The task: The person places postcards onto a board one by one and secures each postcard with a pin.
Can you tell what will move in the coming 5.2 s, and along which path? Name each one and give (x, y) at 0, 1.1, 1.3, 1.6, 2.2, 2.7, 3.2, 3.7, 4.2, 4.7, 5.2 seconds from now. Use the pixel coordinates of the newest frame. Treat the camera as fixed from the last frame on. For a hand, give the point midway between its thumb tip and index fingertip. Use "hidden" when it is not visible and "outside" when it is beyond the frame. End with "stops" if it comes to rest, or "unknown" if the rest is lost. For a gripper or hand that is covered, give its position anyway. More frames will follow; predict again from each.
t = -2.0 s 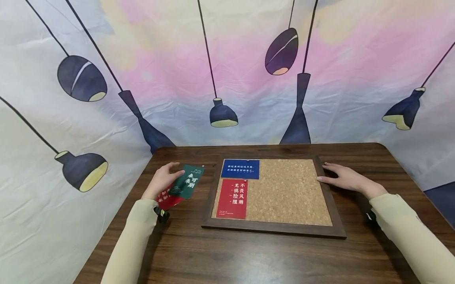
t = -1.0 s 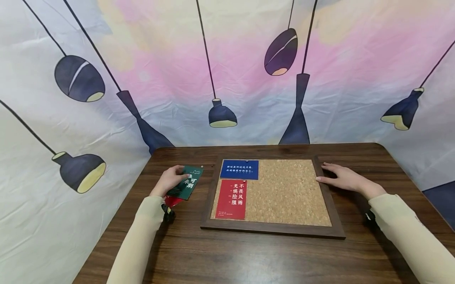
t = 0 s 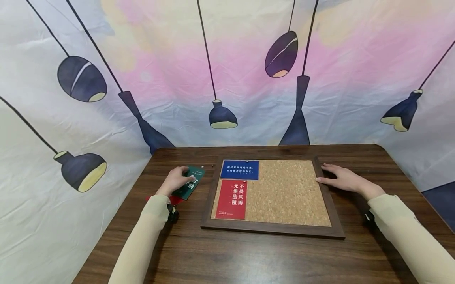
left hand: (185, 173) (195, 174) (195, 173) (191, 173) (183, 174) (182, 174) (182, 174) (182, 173) (182, 173) (179, 171) (177, 170)

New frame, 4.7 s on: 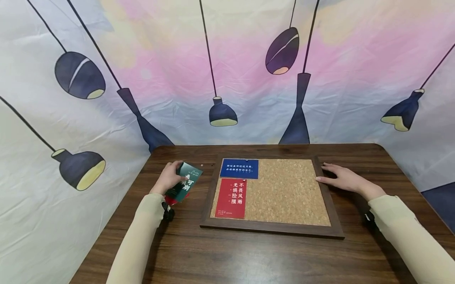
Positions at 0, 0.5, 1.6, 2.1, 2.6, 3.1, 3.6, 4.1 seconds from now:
green postcard: (184, 181) (183, 180) (176, 163) (176, 155) (191, 148) (206, 146) (215, 147) (227, 147)
left hand: (178, 169) (176, 168) (163, 150) (162, 143) (175, 138) (192, 135) (200, 136) (213, 136)

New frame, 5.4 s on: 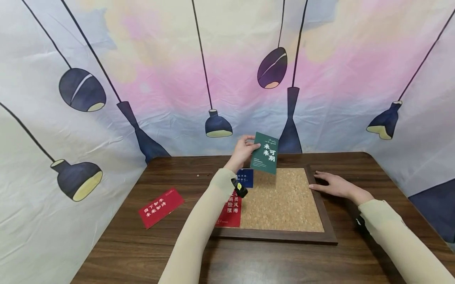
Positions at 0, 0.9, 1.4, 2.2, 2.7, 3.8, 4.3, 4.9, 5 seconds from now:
green postcard: (265, 152) (285, 169) (289, 175) (292, 184) (297, 185) stops
left hand: (253, 141) (274, 158) (277, 166) (277, 174) (279, 175) (279, 173) (280, 173) (280, 181) (280, 181)

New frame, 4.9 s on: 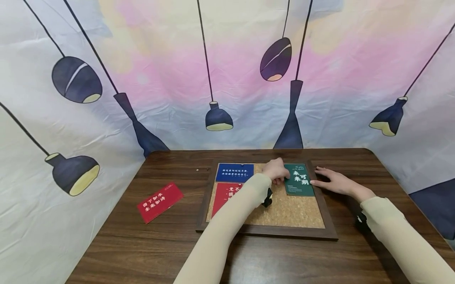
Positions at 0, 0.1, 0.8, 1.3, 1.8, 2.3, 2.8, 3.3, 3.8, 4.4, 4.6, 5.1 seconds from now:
left hand: (281, 177) (281, 178) (282, 175) (282, 176) (282, 175) (282, 175) (282, 174) (282, 174) (282, 174) (251, 150) (233, 143) (195, 136)

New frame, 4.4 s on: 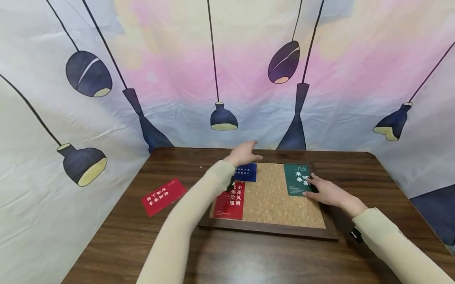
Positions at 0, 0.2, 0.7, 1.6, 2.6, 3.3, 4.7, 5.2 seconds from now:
left hand: (255, 150) (237, 142) (200, 134) (192, 166) (196, 170) (196, 169) (192, 164) (192, 163)

